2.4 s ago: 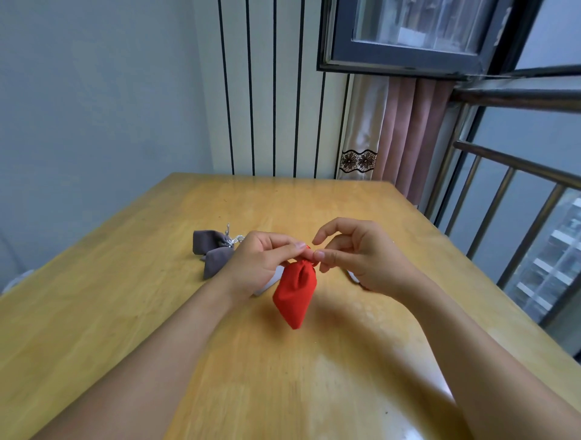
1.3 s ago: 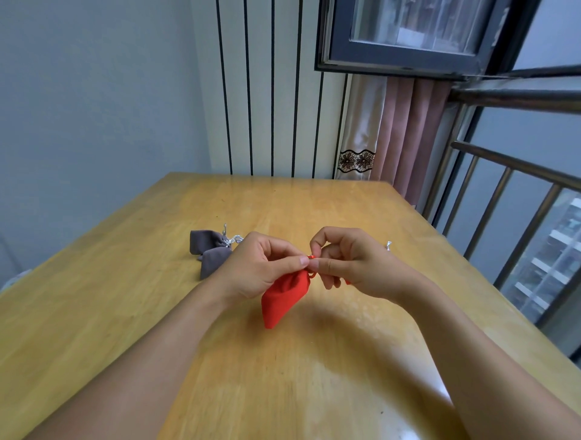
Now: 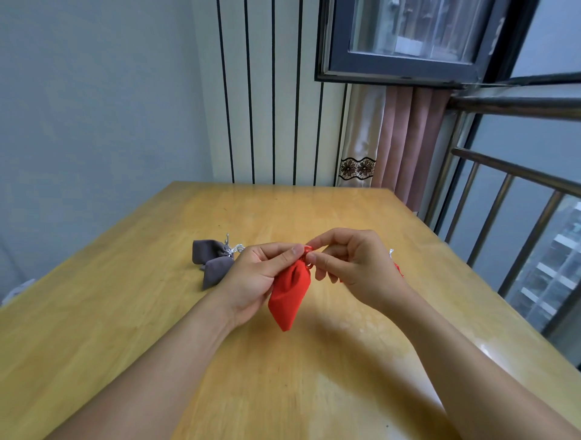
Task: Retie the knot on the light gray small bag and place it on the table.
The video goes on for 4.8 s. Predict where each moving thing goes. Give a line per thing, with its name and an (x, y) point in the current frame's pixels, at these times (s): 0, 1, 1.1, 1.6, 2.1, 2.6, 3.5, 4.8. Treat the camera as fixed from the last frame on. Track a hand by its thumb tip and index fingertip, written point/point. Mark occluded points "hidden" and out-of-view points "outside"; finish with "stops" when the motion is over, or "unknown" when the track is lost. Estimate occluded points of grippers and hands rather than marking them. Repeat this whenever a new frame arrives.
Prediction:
red drawstring bag: (289, 292) (298, 294) (299, 306) (316, 292) (305, 291) (311, 287) (309, 293) (313, 283)
left hand: (303, 249)/(314, 253) (308, 259)/(302, 237) (316, 273)/(314, 247) (310, 261)/(313, 246) (303, 252)/(307, 254) (305, 254)/(303, 248) (309, 263)/(306, 263) (302, 254)/(302, 254)
right hand: (309, 257)/(308, 254) (313, 263)/(310, 266) (310, 265)/(307, 269) (314, 263)/(314, 268) (305, 264)/(304, 267) (311, 257)/(306, 262) (307, 264)/(301, 274) (320, 244)/(321, 258)

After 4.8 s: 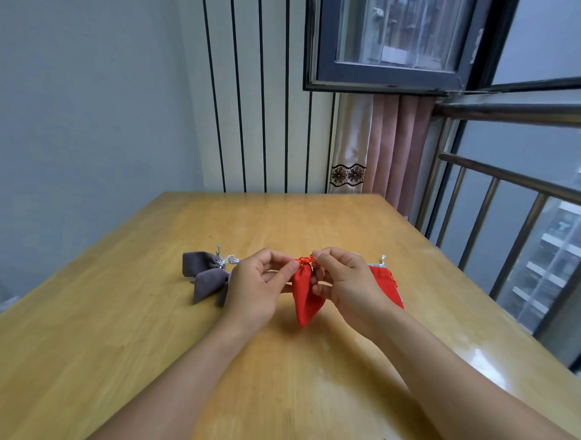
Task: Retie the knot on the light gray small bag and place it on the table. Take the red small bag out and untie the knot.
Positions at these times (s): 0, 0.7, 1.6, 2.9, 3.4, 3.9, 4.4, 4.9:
red drawstring bag: (306, 293) (275, 283) (243, 258) stops
red drawstring bag: (387, 285) (387, 285) (296, 294) (298, 307) (306, 307) (285, 309) (281, 301) (282, 321)
left hand: (295, 264)/(295, 264) (267, 251)/(265, 243) (302, 276)/(295, 264) (283, 272)/(280, 260) (291, 276)/(287, 288) (293, 255)/(303, 274) (288, 251)/(301, 256) (295, 271)/(310, 281)
right hand: (312, 253)/(314, 267) (345, 246)/(344, 247) (314, 269)/(311, 256) (298, 291)/(305, 277) (305, 280)/(312, 284) (306, 281)/(309, 294) (310, 258)/(311, 278) (301, 279)/(305, 276)

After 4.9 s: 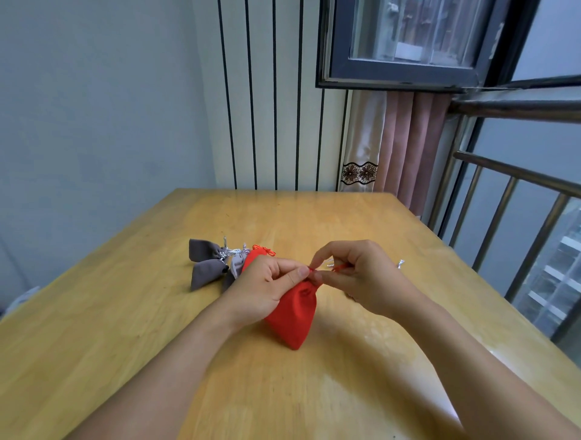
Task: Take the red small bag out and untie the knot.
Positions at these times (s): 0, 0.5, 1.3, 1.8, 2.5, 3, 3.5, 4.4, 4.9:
red drawstring bag: (294, 315) (289, 316) (291, 302) (292, 305) (326, 309) (314, 305) (318, 302) (323, 299) (311, 303)
left hand: (307, 268)/(321, 277) (310, 269)/(319, 277) (304, 261)/(308, 252) (303, 266)/(309, 257) (318, 272)/(319, 246) (310, 260)/(315, 261) (310, 259)/(312, 251) (319, 263)/(318, 247) (309, 262)/(317, 252)
right hand: (312, 275)/(316, 273) (316, 273)/(324, 278) (311, 275)/(318, 284) (313, 273)/(320, 289) (317, 258)/(315, 264) (317, 265)/(318, 269) (318, 263)/(317, 271) (315, 272)/(318, 267) (325, 255)/(323, 241)

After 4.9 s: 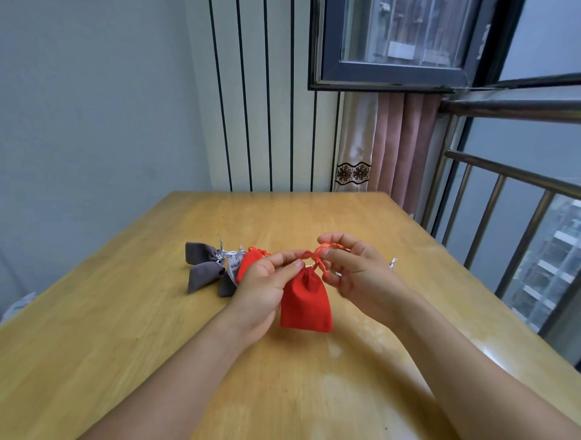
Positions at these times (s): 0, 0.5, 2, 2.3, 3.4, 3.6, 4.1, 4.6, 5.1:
red drawstring bag: (306, 302) (289, 308) (317, 306) (317, 308) (311, 303) (308, 303) (316, 294) (331, 290) (289, 282)
left hand: (303, 263)/(311, 253) (296, 257)/(297, 263) (301, 258)/(314, 264) (312, 269)/(314, 272) (304, 262)/(306, 255) (306, 263)/(306, 252) (296, 260)/(303, 253) (306, 259)/(308, 249) (276, 237)/(290, 242)
right hand: (319, 256)/(316, 242) (313, 254)/(311, 255) (314, 275)/(305, 273) (307, 277)/(306, 270) (309, 267)/(300, 272) (309, 269)/(305, 274) (309, 256)/(307, 266) (317, 253)/(311, 261) (326, 253)/(325, 271)

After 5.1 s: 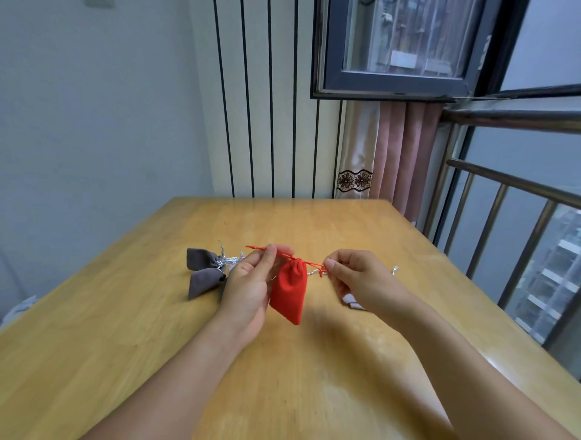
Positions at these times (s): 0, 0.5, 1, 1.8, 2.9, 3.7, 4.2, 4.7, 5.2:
red drawstring bag: (290, 290) (281, 293) (299, 274) (314, 296) (285, 305) (288, 308) (293, 320) (315, 316) (305, 306)
left hand: (277, 245)/(291, 250) (269, 243)/(282, 247) (270, 244)/(280, 250) (296, 294)/(292, 291) (301, 275)/(313, 280) (300, 273)/(305, 267) (312, 294)/(311, 267) (311, 283)/(312, 266) (301, 270)/(305, 270)
right hand: (327, 261)/(325, 279) (312, 277)/(313, 284) (330, 242)/(337, 257) (305, 284)/(329, 302) (307, 276)/(308, 273) (311, 272)/(311, 268) (302, 282)/(299, 285) (310, 278)/(308, 284) (307, 278)/(306, 283)

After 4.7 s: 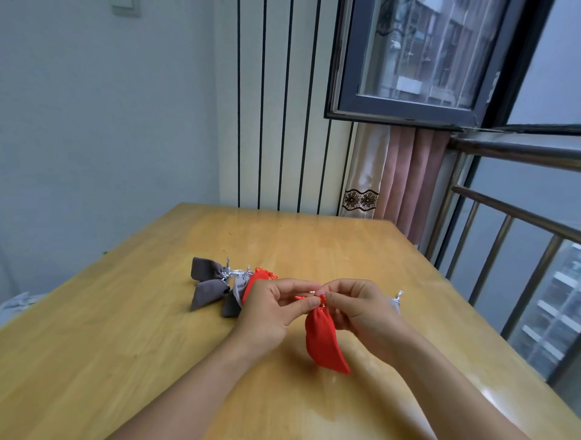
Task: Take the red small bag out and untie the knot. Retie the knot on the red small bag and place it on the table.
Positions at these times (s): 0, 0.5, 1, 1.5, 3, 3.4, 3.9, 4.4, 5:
red drawstring bag: (323, 337) (313, 327) (314, 322) (316, 326) (316, 322) (315, 317) (262, 285) (245, 293) (245, 293)
light gray drawstring bag: (383, 292) (383, 292) (383, 292) (383, 292) (383, 292) (383, 292) (383, 292) (372, 307) (350, 311)
light gray drawstring bag: (395, 310) (395, 310) (395, 310) (395, 310) (395, 310) (395, 310) (395, 310) (395, 310) (343, 344)
left hand: (319, 303)/(322, 286) (309, 288)/(313, 289) (311, 287)/(308, 280) (315, 290)/(317, 288) (313, 289)/(318, 286) (313, 276)/(316, 284) (264, 289)/(268, 270) (321, 312)/(313, 275) (307, 293)/(310, 283)
right hand: (318, 297)/(316, 303) (315, 297)/(314, 302) (311, 294)/(307, 303) (315, 289)/(306, 300) (323, 281)/(324, 295) (327, 280)/(328, 296) (353, 296)/(361, 287) (361, 290)/(364, 278) (326, 298)/(333, 266)

